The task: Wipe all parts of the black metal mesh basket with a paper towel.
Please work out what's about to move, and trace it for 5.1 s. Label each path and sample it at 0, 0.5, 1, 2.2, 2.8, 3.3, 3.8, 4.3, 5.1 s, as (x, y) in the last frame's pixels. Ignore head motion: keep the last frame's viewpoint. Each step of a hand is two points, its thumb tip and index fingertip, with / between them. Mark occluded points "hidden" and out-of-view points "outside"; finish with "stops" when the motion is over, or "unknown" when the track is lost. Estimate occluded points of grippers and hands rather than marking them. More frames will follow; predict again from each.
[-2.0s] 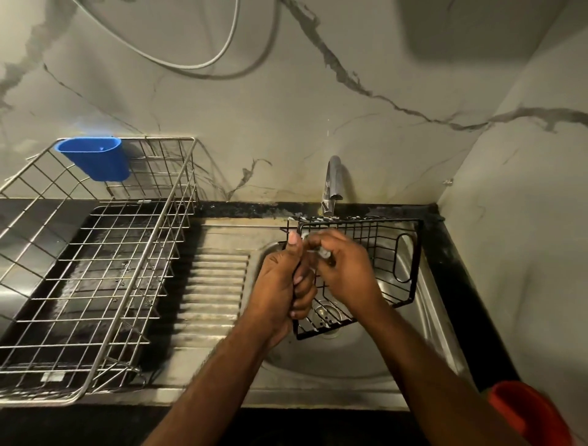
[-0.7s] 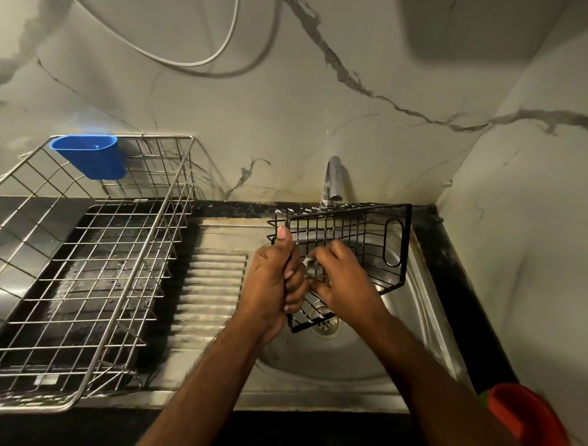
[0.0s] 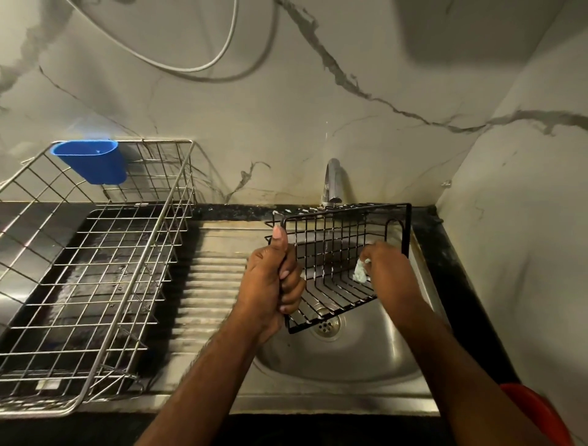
black wire mesh basket: (338, 262) (328, 272) (318, 276) (329, 289) (329, 286) (328, 283) (328, 281) (332, 283) (328, 280)
crumpled white paper towel: (361, 270) (349, 247) (336, 267) (348, 269) (342, 301) (349, 273) (354, 273) (348, 315) (375, 261)
left hand: (279, 228)/(281, 274) (283, 230)/(283, 273) (285, 227)/(285, 263) (299, 231)/(294, 270) (304, 230)/(298, 271) (303, 228)/(296, 269) (305, 224)/(300, 266) (302, 229)/(300, 269) (305, 229)/(301, 268)
right hand: (364, 265)/(359, 255) (353, 246)/(351, 229) (359, 286)/(343, 265) (358, 283)/(341, 264) (346, 305)/(336, 302) (359, 280)/(347, 267) (364, 287)/(352, 269) (351, 320)/(343, 317) (380, 269)/(373, 261)

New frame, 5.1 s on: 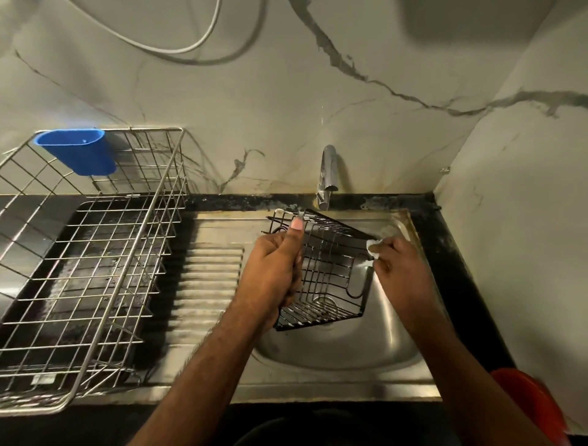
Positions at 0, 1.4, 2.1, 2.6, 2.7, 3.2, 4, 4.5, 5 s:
black wire mesh basket: (323, 271) (309, 292) (295, 276) (302, 272) (299, 270) (303, 267) (322, 276) (320, 283) (306, 268)
crumpled white paper towel: (372, 250) (338, 261) (296, 310) (324, 249) (330, 238) (317, 265) (332, 234) (324, 243) (352, 243)
left hand: (299, 219)/(295, 259) (288, 265)/(298, 260) (278, 222)/(290, 236) (287, 221)/(298, 240) (285, 218)/(297, 240) (289, 221)/(296, 250) (320, 239)/(318, 264) (324, 244)/(308, 274) (289, 213)/(266, 269)
right hand: (377, 258)/(370, 250) (341, 259)/(325, 249) (300, 310)/(288, 296) (328, 240)/(319, 229) (337, 228)/(326, 218) (323, 275)/(309, 266) (338, 228)/(329, 221) (337, 251)/(328, 244) (360, 252)/(354, 246)

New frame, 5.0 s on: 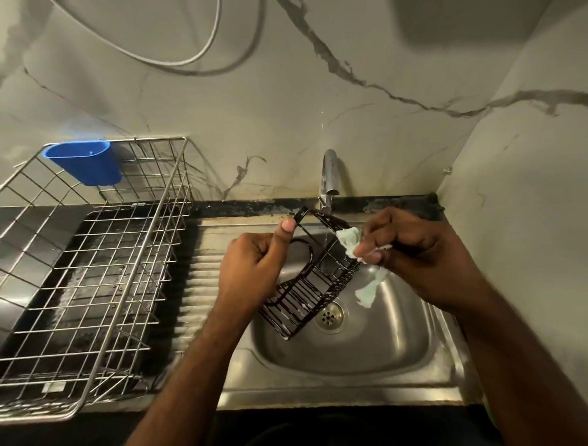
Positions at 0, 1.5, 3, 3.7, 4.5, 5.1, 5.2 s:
black wire mesh basket: (309, 272) (317, 266) (334, 249) (347, 294) (338, 272) (346, 284) (348, 284)
crumpled white paper towel: (354, 246) (337, 236) hidden (349, 232) (383, 242) (383, 237) (382, 246)
left hand: (290, 218)/(269, 274) (255, 225)/(255, 282) (256, 223)/(252, 280) (304, 223)/(342, 262) (324, 219)/(341, 260) (310, 221)/(301, 240) (312, 222)/(301, 242)
right hand: (361, 256)/(355, 250) (350, 238)/(344, 226) (416, 210)/(407, 191) (353, 220)/(340, 219) (394, 236)/(377, 226) (391, 225)/(384, 215) (387, 235)/(375, 226)

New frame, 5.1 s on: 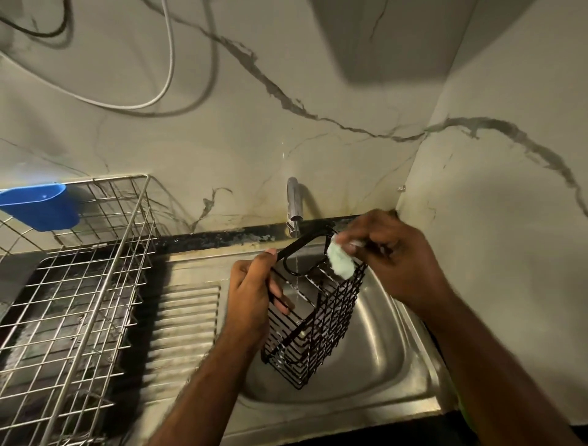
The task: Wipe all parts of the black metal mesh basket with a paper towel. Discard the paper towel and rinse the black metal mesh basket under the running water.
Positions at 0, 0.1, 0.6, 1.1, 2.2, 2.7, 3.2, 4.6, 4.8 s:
black wire mesh basket: (312, 308) (314, 307) (314, 298) (313, 295) (272, 268) (272, 266) (285, 267) (474, 318) (475, 323)
crumpled white paper towel: (341, 258) (341, 267) (370, 255) (339, 257) (339, 289) (330, 290) (339, 255) (524, 375) (513, 384)
left hand: (273, 250)/(266, 269) (275, 250)/(265, 271) (253, 246)/(252, 278) (244, 238)/(251, 268) (191, 228)/(197, 252) (201, 224)/(209, 246) (200, 222)/(203, 253) (450, 259)/(462, 302) (453, 262)/(462, 305)
right hand: (347, 247)/(339, 238) (345, 256)/(332, 249) (360, 248)/(355, 243) (349, 267)/(341, 255) (348, 287)/(333, 279) (340, 288)/(322, 275) (353, 261)/(339, 245) (535, 384)/(521, 364) (522, 390)/(509, 369)

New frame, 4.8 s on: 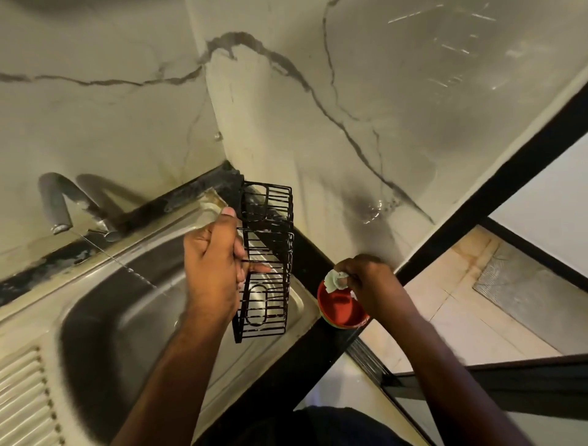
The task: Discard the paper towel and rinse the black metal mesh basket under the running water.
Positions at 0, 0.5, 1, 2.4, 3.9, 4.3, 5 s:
black wire mesh basket: (265, 260) (236, 268) (142, 314) (140, 290) (125, 272) (121, 283) (116, 298)
crumpled white paper towel: (336, 280) (335, 308) hidden hidden hidden hidden hidden
left hand: (229, 208)/(244, 251) (207, 222)/(218, 264) (117, 268)/(123, 314) (106, 288)/(107, 280) (109, 277)/(94, 262) (135, 293)/(86, 263) (123, 310)/(72, 286)
right hand: (347, 279)/(336, 268) (312, 268)/(303, 262) (206, 253)/(199, 254) (112, 261)/(125, 278) (89, 250)/(111, 260) (76, 255)/(106, 263) (79, 246)/(72, 241)

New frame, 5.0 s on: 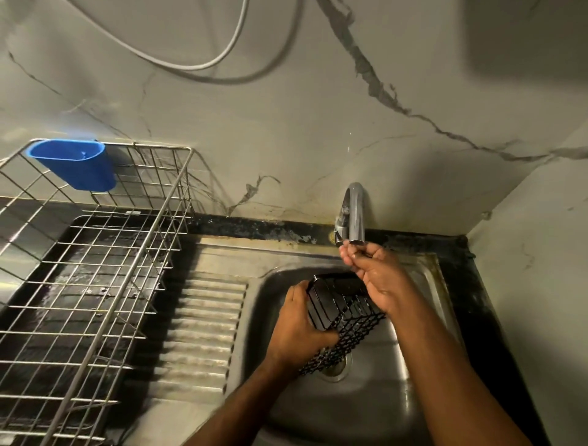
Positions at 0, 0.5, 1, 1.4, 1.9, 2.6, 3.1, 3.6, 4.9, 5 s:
black wire mesh basket: (340, 317) (347, 306) (333, 296) (336, 300) (357, 293) (376, 303) (371, 298) (367, 312) (371, 306) (371, 308)
left hand: (341, 334)/(315, 279) (355, 326)/(328, 277) (348, 318)/(325, 267) (367, 319)/(347, 253) (337, 301)/(295, 257) (342, 303)/(315, 287) (350, 319)/(344, 300) (340, 304)/(326, 282) (350, 296)/(346, 269) (350, 296)/(350, 271)
right hand: (344, 255)/(340, 247) (360, 272)/(362, 273) (350, 276)/(346, 283) (377, 275)/(364, 278) (410, 280)/(404, 296) (444, 294)/(439, 307) (380, 272)/(376, 263) (359, 279)/(358, 268) (364, 280)/(363, 264) (365, 279)/(364, 263)

